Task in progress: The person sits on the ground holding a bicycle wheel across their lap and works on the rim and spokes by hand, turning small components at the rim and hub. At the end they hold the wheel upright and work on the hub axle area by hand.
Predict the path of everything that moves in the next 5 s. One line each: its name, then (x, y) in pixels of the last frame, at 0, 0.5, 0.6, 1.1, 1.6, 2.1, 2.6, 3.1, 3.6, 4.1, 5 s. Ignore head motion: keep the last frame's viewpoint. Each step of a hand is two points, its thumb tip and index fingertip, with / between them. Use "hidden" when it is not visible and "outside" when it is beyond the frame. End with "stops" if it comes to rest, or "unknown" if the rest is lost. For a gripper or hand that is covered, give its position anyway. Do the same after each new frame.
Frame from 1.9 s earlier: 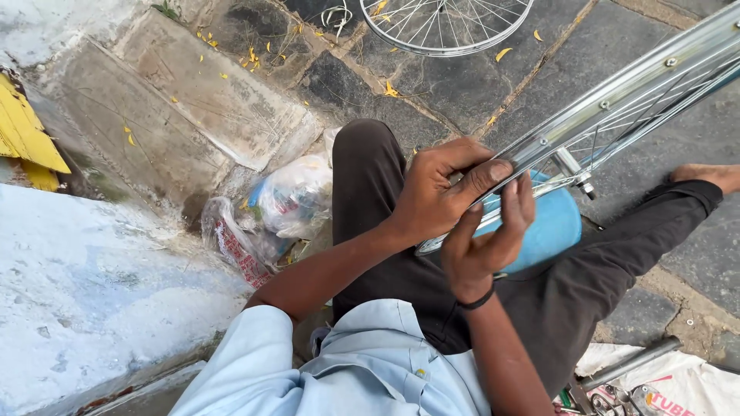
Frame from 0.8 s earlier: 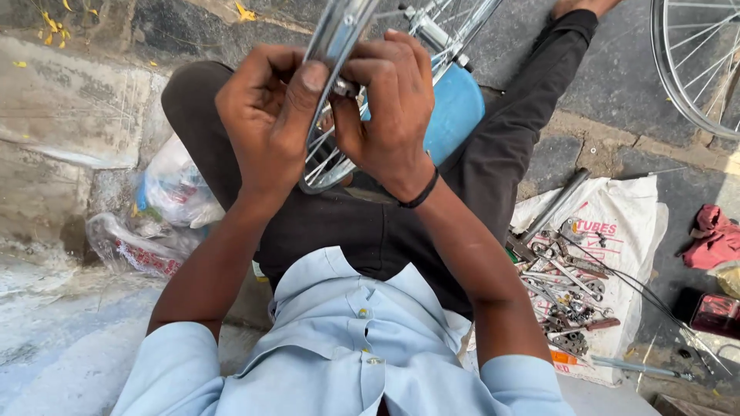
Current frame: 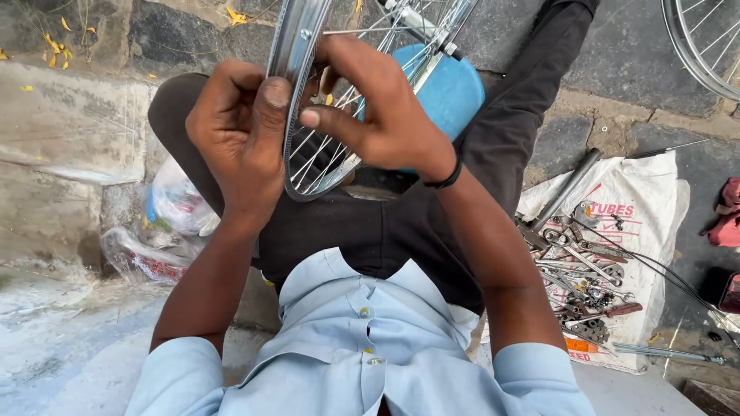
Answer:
silver spoked bicycle wheel: (370, 40) (372, 53) (358, 56) (343, 43) (354, 81) (347, 83) (348, 79) (359, 77) (360, 67) (348, 93) (376, 3)
small round metal spoke wrench: (316, 75) (336, 55) (378, 50) (330, 89) (337, 50) (328, 76) (321, 46) (316, 60) (309, 74) hidden hidden
left hand: (279, 84)/(276, 89) (246, 10)/(279, 41) (287, 17)/(294, 58) (292, 72)/(295, 75) (285, 58)/(291, 64) (295, 63)/(306, 69) (267, 79)/(272, 115) (282, 79)/(284, 83) (277, 56)/(284, 67) (274, 57)/(277, 66) (310, 78)/(323, 82)
right hand: (309, 123)/(292, 69) (317, 83)/(338, 60) (356, 85)/(402, 61) (328, 93)/(328, 68) (341, 77)/(355, 32) (314, 72)/(324, 56) (343, 66)/(355, 22) (313, 106)/(328, 78) (305, 78)/(323, 67) (313, 91)/(329, 66) (338, 102)/(357, 66)

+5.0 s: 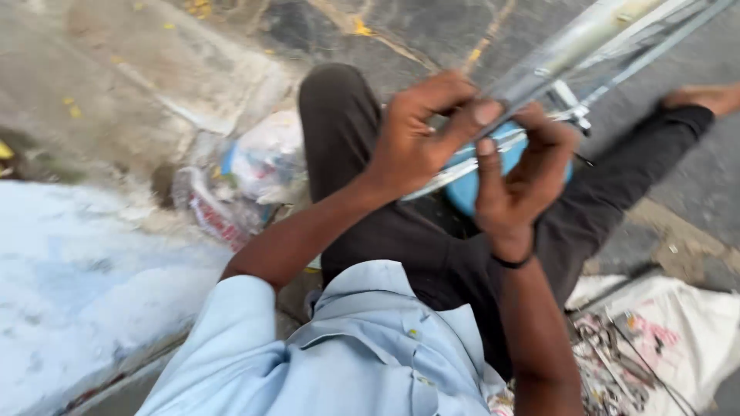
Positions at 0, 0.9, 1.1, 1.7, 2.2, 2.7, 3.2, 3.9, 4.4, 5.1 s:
silver spoked bicycle wheel: (572, 75) (560, 46) (567, 57) (558, 59) (550, 32) (548, 50) (545, 63) (547, 61) (555, 48) (549, 62)
small round metal spoke wrench: hidden (493, 134) (537, 127) hidden hidden (494, 133) hidden hidden (513, 102) hidden
left hand: (485, 116)/(483, 120) (503, 90)/(486, 98) (504, 109)/(484, 125) (464, 118)/(449, 106) (517, 67)/(498, 83) (472, 105)/(478, 102) (467, 134)/(452, 139) (480, 112)/(500, 93) (535, 44)/(502, 83) (467, 133)/(460, 125)
right hand: (483, 140)/(516, 117) (482, 135)/(496, 128) (505, 140)/(527, 126) (466, 128)/(485, 110) (456, 127)/(480, 114) (473, 148)/(494, 140) (476, 150)/(486, 96) (476, 111)/(513, 105) (494, 122)/(519, 112) (454, 149)/(472, 106)

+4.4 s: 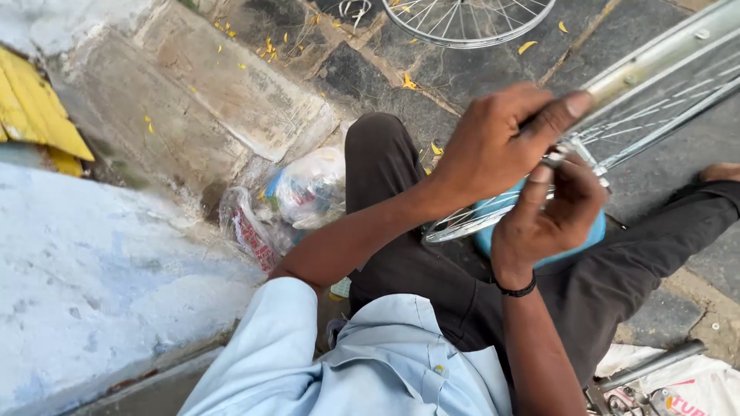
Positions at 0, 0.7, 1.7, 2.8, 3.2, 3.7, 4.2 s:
silver spoked bicycle wheel: (601, 116) (595, 126) (610, 126) (524, 176) (520, 187) (556, 172) (536, 179)
small round metal spoke wrench: (556, 156) hidden hidden (524, 189) (517, 181) (508, 172) (498, 163)
left hand: (584, 110)/(548, 139) (514, 176)/(506, 169) (522, 168)/(512, 155) (486, 154)/(476, 166) (488, 173)/(470, 177) (505, 167)/(497, 171) (508, 130)/(496, 142)
right hand: (536, 172)/(561, 166) (495, 190)/(517, 154) (513, 174)/(537, 160) (512, 199)/(534, 189) (501, 208)/(523, 163) (489, 196)/(515, 187) (490, 177)/(512, 160)

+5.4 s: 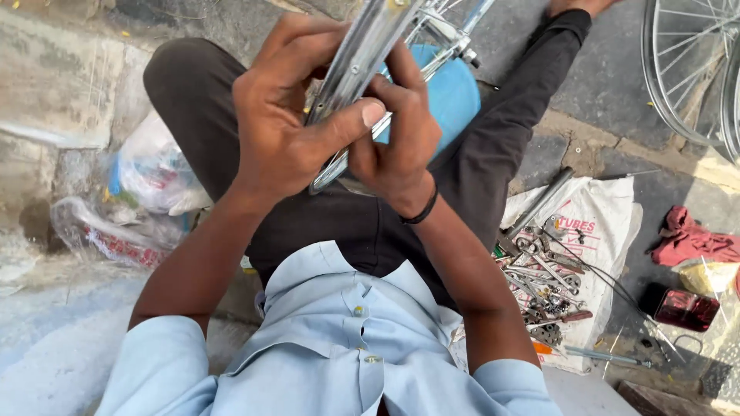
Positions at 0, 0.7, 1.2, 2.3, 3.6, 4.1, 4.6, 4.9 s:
silver spoked bicycle wheel: (393, 52) (395, 57) (394, 69) (393, 56) (392, 32) (400, 60) stops
small round metal spoke wrench: hidden hidden (386, 74) (386, 72) hidden (411, 81) hidden hidden
left hand: (371, 102)/(353, 37) (384, 107)/(364, 34) (379, 105)/(352, 44) (377, 103)/(353, 44) (395, 84)/(369, 21) (376, 116)/(353, 53) (361, 113)/(329, 65) (371, 108)/(353, 50)
right hand: (361, 79)/(384, 67) (388, 78)/(409, 40) (368, 83)/(391, 41) (363, 69)/(383, 23) (387, 108)/(387, 76) (412, 107)/(419, 83) (361, 114)/(364, 39) (349, 110)/(366, 90)

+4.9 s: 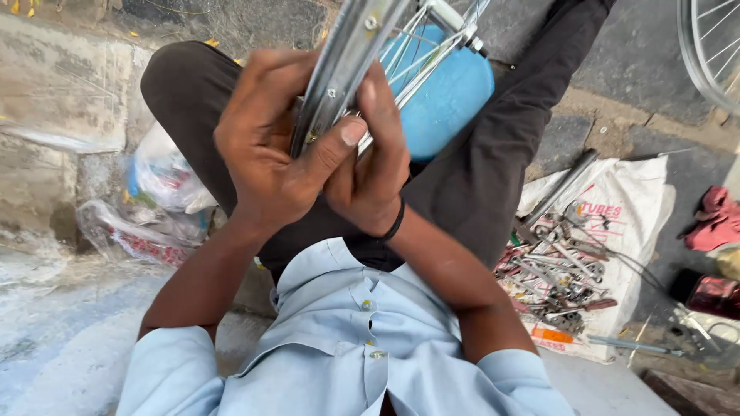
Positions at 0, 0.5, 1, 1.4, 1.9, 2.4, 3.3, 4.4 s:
silver spoked bicycle wheel: (382, 58) (383, 40) (367, 25) (362, 38) (358, 67) (366, 42) (391, 27) (380, 34)
left hand: (349, 116)/(325, 54) (369, 127)/(328, 65) (361, 120)/(324, 76) (372, 124)/(325, 42) (344, 134)/(307, 53) (357, 128)/(334, 66) (380, 132)/(341, 65) (372, 141)/(327, 78)
right hand: (328, 117)/(343, 96) (348, 93)/(382, 65) (363, 95)/(369, 56) (354, 106)/(387, 80) (361, 111)/(376, 50) (343, 121)/(368, 92) (369, 116)/(398, 88) (375, 108)/(393, 64)

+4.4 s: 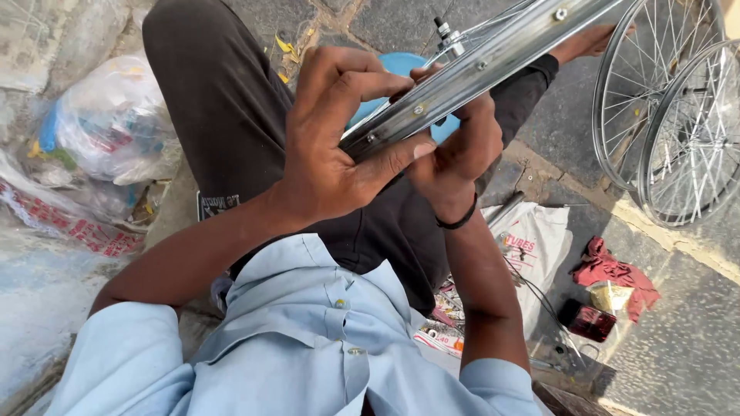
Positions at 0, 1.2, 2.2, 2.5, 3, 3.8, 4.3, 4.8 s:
silver spoked bicycle wheel: (474, 64) (462, 78) (479, 66) (479, 61) (481, 60) (478, 76) (446, 105) (451, 90)
small round metal spoke wrench: hidden (414, 88) hidden hidden hidden hidden (428, 84) (428, 109)
left hand: (431, 156)/(408, 88) (393, 120)/(364, 69) (419, 138)/(421, 75) (429, 128)/(423, 69) (436, 133)/(430, 54) (451, 128)/(447, 22) (428, 124)/(414, 57) (426, 148)/(415, 83)
right hand: (416, 122)/(444, 87) (412, 109)/(415, 63) (396, 111)/(423, 108) (402, 115)/(437, 100) (393, 119)/(439, 113) (409, 114)/(435, 91) (426, 117)/(461, 57) (388, 109)/(424, 93)

